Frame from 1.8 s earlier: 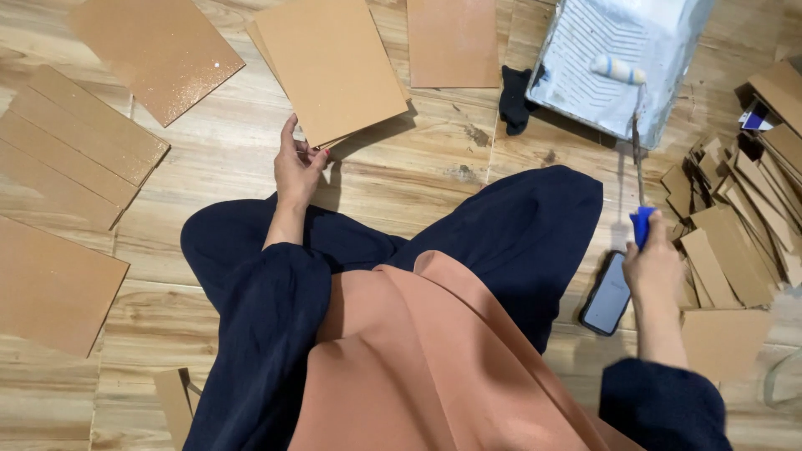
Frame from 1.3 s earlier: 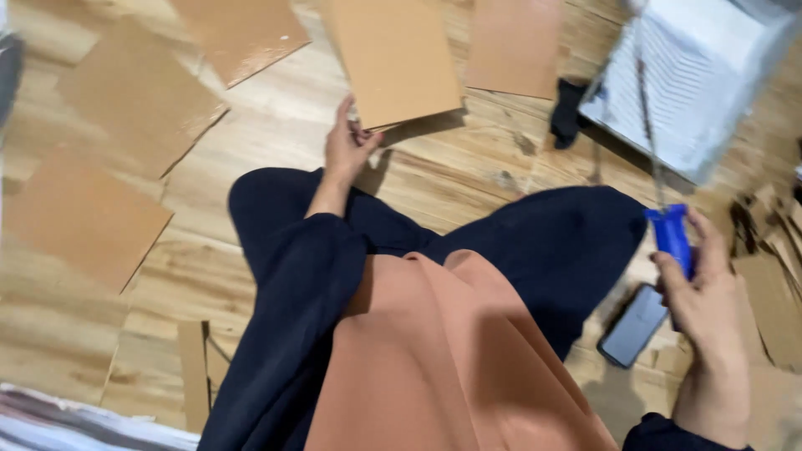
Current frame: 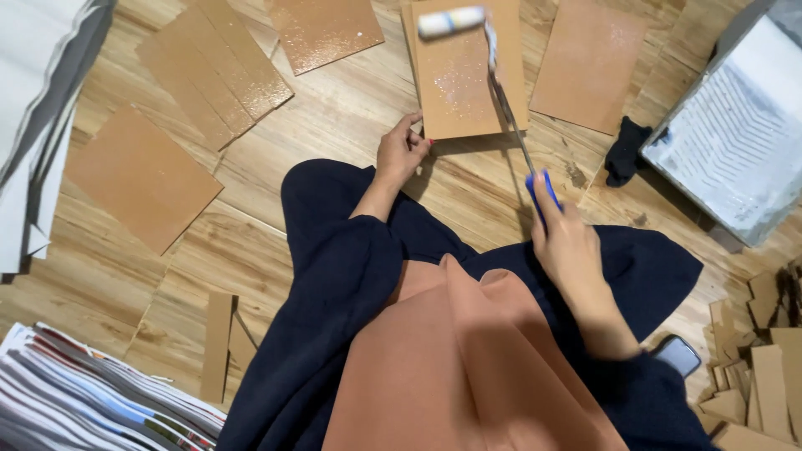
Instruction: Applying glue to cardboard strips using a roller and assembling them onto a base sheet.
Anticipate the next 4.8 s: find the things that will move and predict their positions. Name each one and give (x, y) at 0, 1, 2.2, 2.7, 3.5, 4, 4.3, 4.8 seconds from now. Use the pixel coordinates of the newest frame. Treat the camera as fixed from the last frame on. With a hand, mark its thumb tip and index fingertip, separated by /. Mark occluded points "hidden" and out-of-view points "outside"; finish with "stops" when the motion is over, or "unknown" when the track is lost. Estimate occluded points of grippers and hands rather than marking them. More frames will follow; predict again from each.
paint roller with blue handle: (511, 119) (491, 121) (570, 183) (560, 200) (566, 151) (567, 149) (562, 85) (552, 111)
brown cardboard sheet: (466, 63) (470, 64) (470, 78) (476, 80) (472, 74) stops
left hand: (428, 145)/(422, 117) (431, 141)/(420, 127) (420, 129)/(419, 124) (429, 134)/(424, 130) (426, 140)/(422, 130) stops
right hand: (536, 217)/(535, 182) (524, 227)/(524, 187) (594, 297)/(604, 249) (584, 312)/(585, 268) (586, 253)/(587, 211) (587, 260)/(590, 215) (574, 186)/(579, 140) (570, 213)/(576, 170)

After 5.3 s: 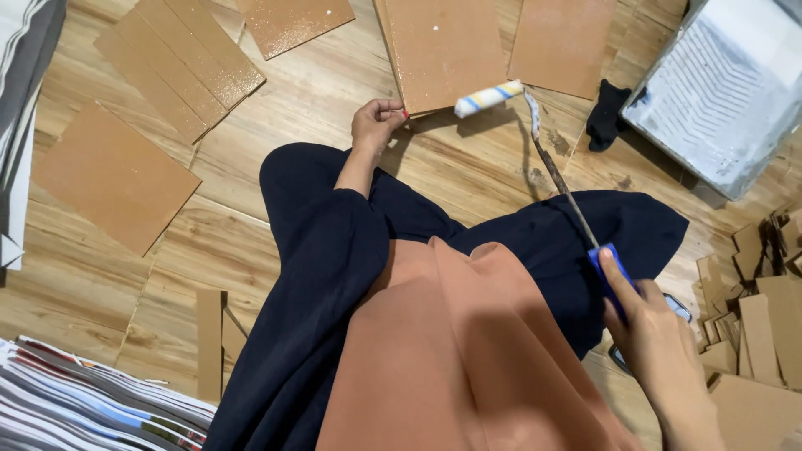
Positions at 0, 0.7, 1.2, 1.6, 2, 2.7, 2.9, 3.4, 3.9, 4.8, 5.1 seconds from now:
paint roller with blue handle: (560, 185) (741, 145) (713, 146) (668, 245) stops
brown cardboard sheet: (445, 48) (442, 52) (435, 43) (434, 42) (437, 41) (402, 43) (277, 109) (119, 308) (176, 327) (165, 338) (165, 338)
stack of brown cardboard sheets: (440, 53) (440, 53) (440, 53) (440, 53) (440, 53) (440, 53) (440, 53) (440, 53) (440, 53) (440, 53) (451, 33)
left hand: (403, 116)/(400, 107) (396, 114)/(393, 93) (387, 114)/(384, 90) (389, 116)/(386, 88) (389, 111)/(387, 88) (339, 113)/(340, 99) (213, 186)/(212, 167) (138, 393)/(132, 383) (194, 406)/(173, 404) (150, 196)/(141, 191) (383, 85)/(378, 86)
right hand: (610, 312)/(608, 254) (714, 266)/(771, 225) (667, 181)/(684, 170) (502, 84)/(494, 72) (509, 69)/(506, 71) (472, 77)/(463, 79) (399, 87)/(389, 89) (431, 105)/(423, 107) (463, 120)/(455, 121) (328, 68)/(323, 50) (482, 46)/(499, 44)

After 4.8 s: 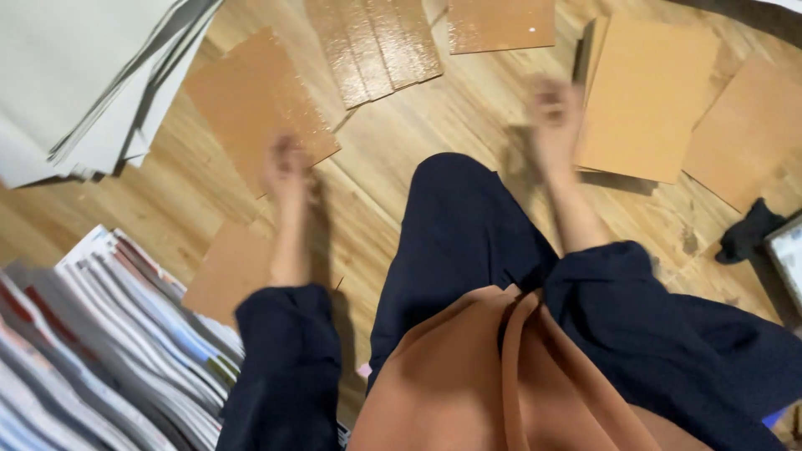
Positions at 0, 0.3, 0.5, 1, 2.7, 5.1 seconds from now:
stack of brown cardboard sheets: (645, 100) (661, 103) (660, 110) (627, 139) outside outside
long white base sheet: (69, 63) (69, 63) (69, 63) (69, 63) outside outside
left hand: (297, 152)/(287, 142) (579, 139)/(560, 129) (609, 145)/(573, 141) (593, 157)/(547, 164) outside outside
right hand: (535, 101)/(541, 81) (684, 128)/(700, 131) (668, 132)/(685, 146) (648, 163)/(641, 178) (532, 114)/(565, 85) (343, 93)/(335, 90)

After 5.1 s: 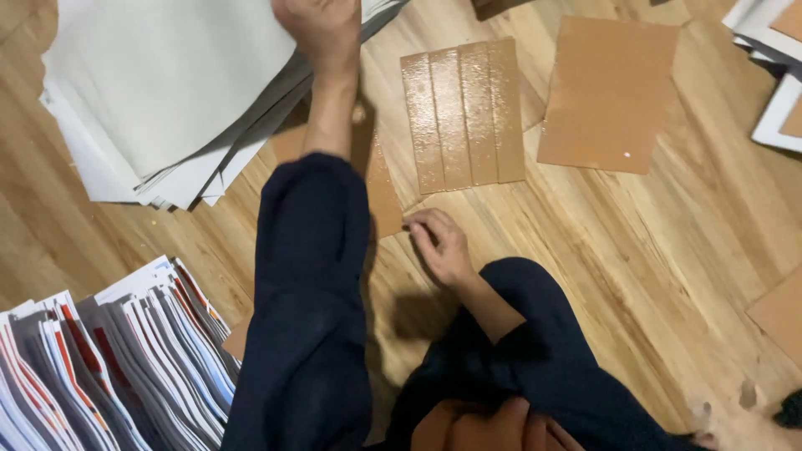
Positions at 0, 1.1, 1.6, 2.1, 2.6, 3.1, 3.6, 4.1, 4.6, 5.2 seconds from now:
long white base sheet: (175, 63) (629, 295) (595, 287) (595, 287) (595, 287) (614, 289) (610, 299) (605, 285) (657, 280) (675, 268)
brown cardboard sheet: (609, 94) (609, 94) (612, 88) (625, 105) (662, 105) (710, 131) stops
panel of joined cardboard strips: (462, 116) (462, 116) (462, 116) (462, 116) (462, 116) (462, 116) (462, 116) (462, 116) (462, 116) (477, 108)
left hand: outside (562, 227)/(552, 203) (590, 120)/(562, 111) (572, 137)/(576, 129) (603, 133)/(605, 119) (610, 207)/(605, 174) (527, 243)/(519, 203) (530, 262)/(526, 221) (573, 228)/(574, 195) (527, 201)/(512, 169)
right hand: (417, 228)/(410, 221) (760, 382)/(788, 364) (713, 187)/(699, 179) (707, 174)/(694, 169) (735, 186)/(738, 173) outside (780, 382)/(773, 377) outside outside outside

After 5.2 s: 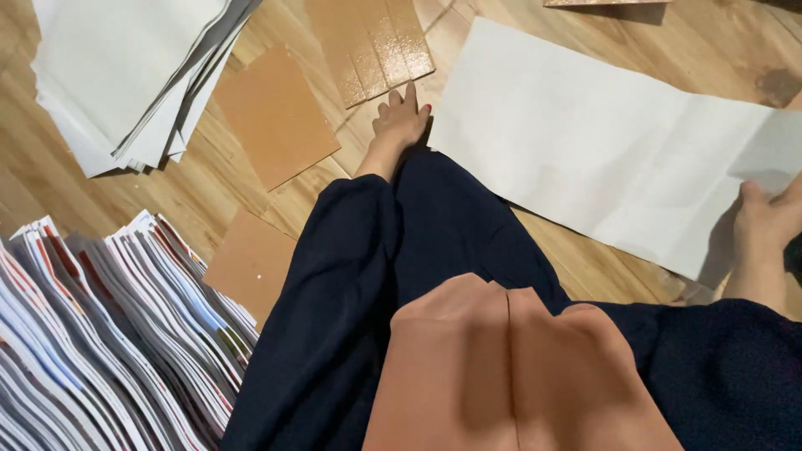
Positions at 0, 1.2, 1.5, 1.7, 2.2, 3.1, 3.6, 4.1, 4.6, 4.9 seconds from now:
long white base sheet: (608, 148) (581, 147) (597, 155) (573, 147) (583, 146) stops
brown cardboard sheet: outside outside outside outside outside outside outside outside (779, 112) (649, 66)
panel of joined cardboard strips: (373, 40) (390, 37) stops
left hand: (427, 106)/(410, 83) (473, 121)/(463, 88) (562, 214)/(574, 175) (544, 217)/(554, 172) (557, 250)/(532, 234) (729, 193)/(708, 206) outside outside (668, 48)/(655, 53) (568, 53)/(557, 57)
right hand: (754, 186)/(780, 167) (764, 184)/(792, 183) (721, 198)/(740, 190) (655, 201)/(687, 182) (671, 196)/(694, 178) outside outside outside unknown

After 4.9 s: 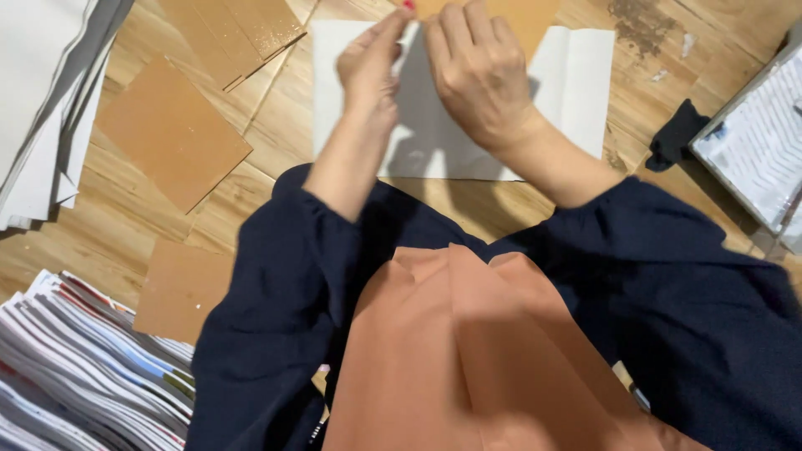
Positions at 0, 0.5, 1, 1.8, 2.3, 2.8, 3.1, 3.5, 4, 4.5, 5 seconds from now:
brown cardboard sheet: (495, 15) (292, 19) (407, 42) (451, 65) (450, 68) (450, 69) (447, 76) stops
left hand: (402, 15)/(400, 21) (233, 61)/(231, 64) (341, 78)/(338, 79) (395, 73)/(387, 85) stops
right hand: (437, 31)/(441, 18) (502, 102)/(530, 62) (534, 77)/(557, 49) (506, 94)/(508, 97) (506, 98)/(508, 102) (506, 98)/(508, 100) (505, 96)/(507, 99) (504, 98)/(506, 102) stops

